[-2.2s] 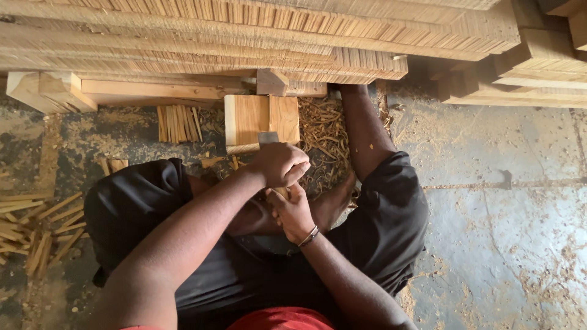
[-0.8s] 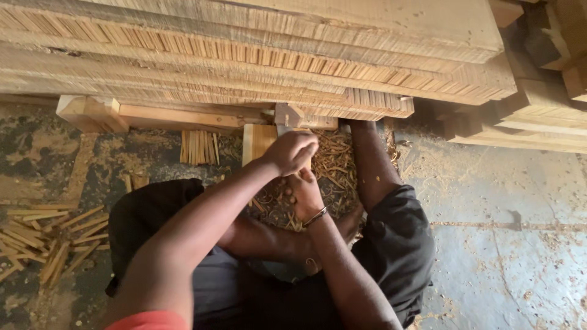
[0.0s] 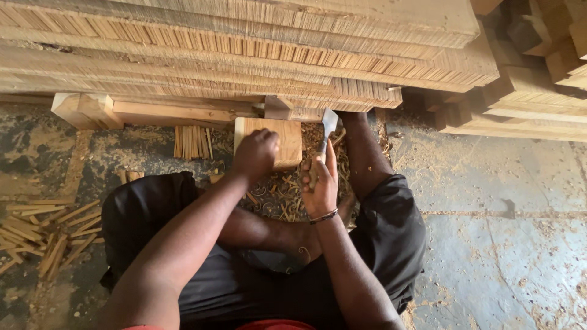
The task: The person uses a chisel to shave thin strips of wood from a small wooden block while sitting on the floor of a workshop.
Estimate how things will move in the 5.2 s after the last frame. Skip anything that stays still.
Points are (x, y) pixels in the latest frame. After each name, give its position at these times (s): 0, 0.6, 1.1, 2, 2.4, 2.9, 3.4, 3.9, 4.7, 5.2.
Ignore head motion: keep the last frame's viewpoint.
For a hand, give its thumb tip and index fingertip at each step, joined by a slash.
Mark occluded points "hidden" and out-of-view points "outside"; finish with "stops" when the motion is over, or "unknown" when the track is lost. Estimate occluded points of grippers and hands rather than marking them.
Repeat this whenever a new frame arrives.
wide-blade chisel with wooden handle: (323, 147) (290, 156) (283, 154) (317, 146) (301, 152) (294, 172) (285, 170) (280, 155) (316, 143) (301, 165)
left hand: (273, 145)/(275, 145) (272, 149)/(270, 145) (269, 141)/(266, 131) (270, 139)/(269, 139) (263, 148)/(264, 154) (268, 141)/(275, 137) (270, 140)/(271, 139) (268, 131)/(273, 125) (263, 130)/(265, 126) (276, 149)/(279, 144)
right hand: (316, 161)/(328, 141) (286, 169)/(294, 149) (279, 167)/(287, 147) (316, 158)/(321, 137) (300, 166)/(305, 145) (292, 186)/(299, 167) (283, 183)/(289, 164) (278, 168)/(285, 150) (310, 159)/(319, 140) (299, 179)/(305, 160)

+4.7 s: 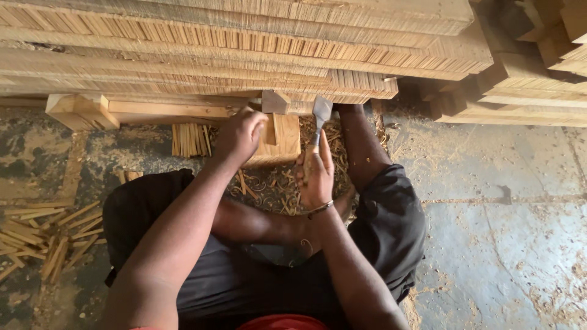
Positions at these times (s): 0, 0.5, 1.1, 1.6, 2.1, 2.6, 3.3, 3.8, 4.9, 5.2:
wide-blade chisel with wooden handle: (316, 136) (302, 158) (280, 173) (275, 158) (281, 142) (316, 144) (317, 152) (304, 157) (281, 158) (278, 151)
thin wooden stick: (272, 129) (276, 127) (274, 124) (276, 122) (275, 125) (275, 128) (288, 127) (273, 121) stops
left hand: (263, 124)/(265, 119) (277, 143)/(279, 137) (267, 133)/(273, 133) (266, 132)/(273, 127) (267, 131)/(276, 117) (264, 112)/(258, 115) (285, 126)/(288, 124) (266, 131)/(264, 125) (268, 133)/(276, 127) (269, 127)/(275, 118)
right hand: (312, 151)/(320, 132) (300, 172)/(306, 153) (278, 186)/(283, 165) (270, 168)/(280, 149) (279, 153)/(282, 137) (312, 158)/(323, 139) (312, 165)/(323, 149) (299, 169)/(309, 152) (279, 170)/(285, 153) (276, 163)/(281, 147)

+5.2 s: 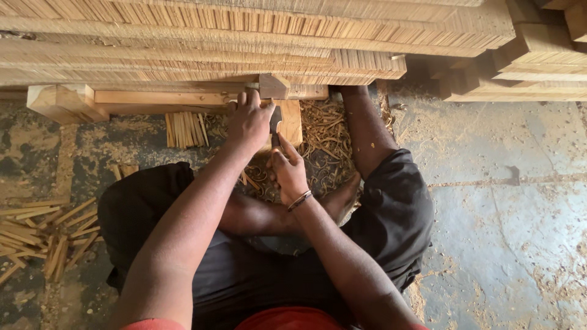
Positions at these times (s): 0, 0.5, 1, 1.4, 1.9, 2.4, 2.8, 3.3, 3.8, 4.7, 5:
wide-blade chisel with wooden handle: (275, 139) (273, 128) (309, 128) (299, 149) (280, 167) (275, 142) (275, 134) (274, 129) (332, 127) (289, 140) (313, 139)
thin wooden stick: (273, 109) (272, 111) (270, 114) (269, 113) (270, 116) (269, 109) (270, 109) (270, 110) (270, 110) (286, 100) (271, 96)
left hand: (264, 115)/(271, 105) (264, 121)/(269, 111) (271, 132)/(270, 128) (267, 124)/(270, 121) (264, 126)/(271, 123) (264, 118)/(269, 111) (264, 116)/(270, 104) (267, 117)/(270, 116) (278, 124)/(270, 121) (289, 114)/(284, 92) (273, 100)/(266, 87)
right hand: (273, 152)/(278, 135) (274, 136)/(275, 119) (307, 140)/(313, 122) (299, 161)/(304, 142) (283, 179)/(284, 159) (278, 155)/(278, 138) (277, 142)/(278, 126) (278, 135)/(276, 118) (330, 138)/(336, 120) (288, 152)/(290, 135) (308, 147)/(315, 132)

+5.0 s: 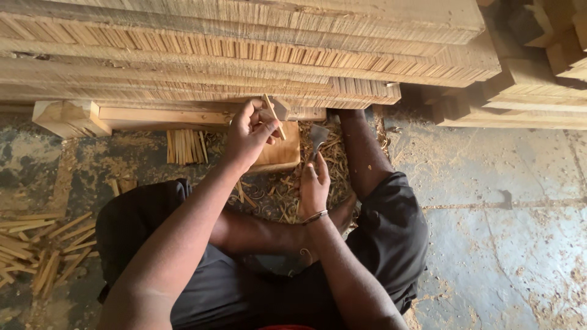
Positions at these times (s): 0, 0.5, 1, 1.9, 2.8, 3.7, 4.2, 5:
wide-blade chisel with wooden handle: (314, 158) (295, 156) (298, 159) (302, 155) (295, 186) hidden hidden (286, 161)
left hand: (276, 120)/(270, 108) (222, 135)/(222, 136) (234, 119)/(223, 108) (264, 167)/(259, 134) (270, 152)/(271, 136) (296, 177)/(303, 153) (318, 201)/(319, 185) (232, 209)/(224, 205)
right hand: (308, 166)/(316, 151) (292, 168)/(300, 150) (293, 168)/(302, 149) (300, 168)/(306, 147) (293, 202)/(298, 187) unknown

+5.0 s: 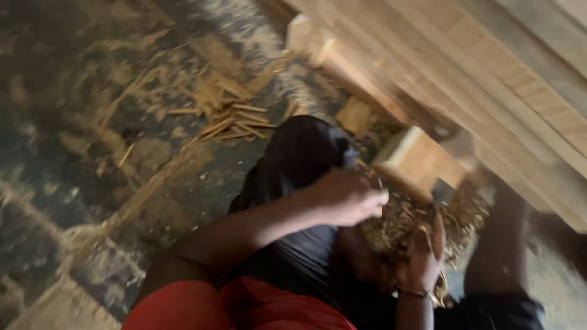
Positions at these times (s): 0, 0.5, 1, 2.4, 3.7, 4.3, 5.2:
wide-blade chisel with wooden handle: (433, 215) (418, 212) (402, 207) (414, 228) (405, 232) (395, 222) (400, 211)
left hand: (371, 212)/(366, 203) (245, 99)/(247, 100) (268, 94)/(268, 94) (413, 187)/(410, 185) (406, 189)/(414, 185) (421, 248)/(409, 242) (428, 237)/(422, 233)
right hand: (418, 229)/(434, 209) (406, 223)/(421, 209) (391, 218)/(406, 204) (401, 238)/(417, 229) (390, 242)/(410, 232) (376, 238)/(378, 238) (380, 225)/(381, 225)

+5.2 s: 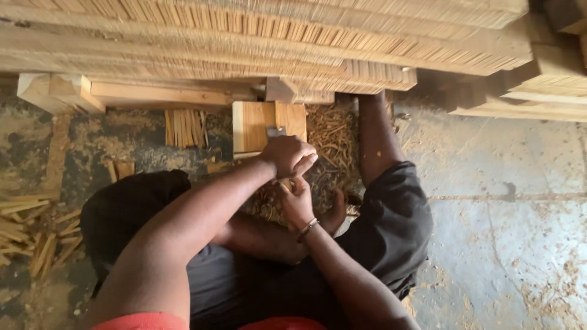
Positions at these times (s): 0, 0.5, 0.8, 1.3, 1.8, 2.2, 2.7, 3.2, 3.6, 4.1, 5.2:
wide-blade chisel with wooden handle: (282, 158) (284, 148) (284, 142) (284, 144) (286, 143) (287, 141) (282, 136) (283, 137) (282, 138) (286, 139) (309, 139)
thin wooden stick: (277, 118) (277, 118) (277, 118) (277, 118) (277, 118) (277, 118) (270, 109) (263, 100) (269, 124) (269, 114) (287, 137)
left hand: (315, 161)/(310, 160) (314, 148)/(310, 147) (315, 144)/(307, 146) (313, 152)/(305, 154) (319, 144)/(311, 147) (319, 139)/(308, 145) (243, 90)/(244, 90) (258, 94)/(256, 96) (261, 144)/(258, 134) (270, 133)/(257, 98) (271, 127)/(275, 126)
right hand: (277, 182)/(278, 182) (275, 170)/(275, 168) (276, 168)/(277, 165) (279, 167)/(279, 169) (278, 165)/(280, 164) (278, 163)/(280, 162) (281, 151)/(285, 127) (287, 152)/(286, 130) (284, 154)/(284, 132) (282, 155)/(288, 132) (309, 152)/(315, 131)

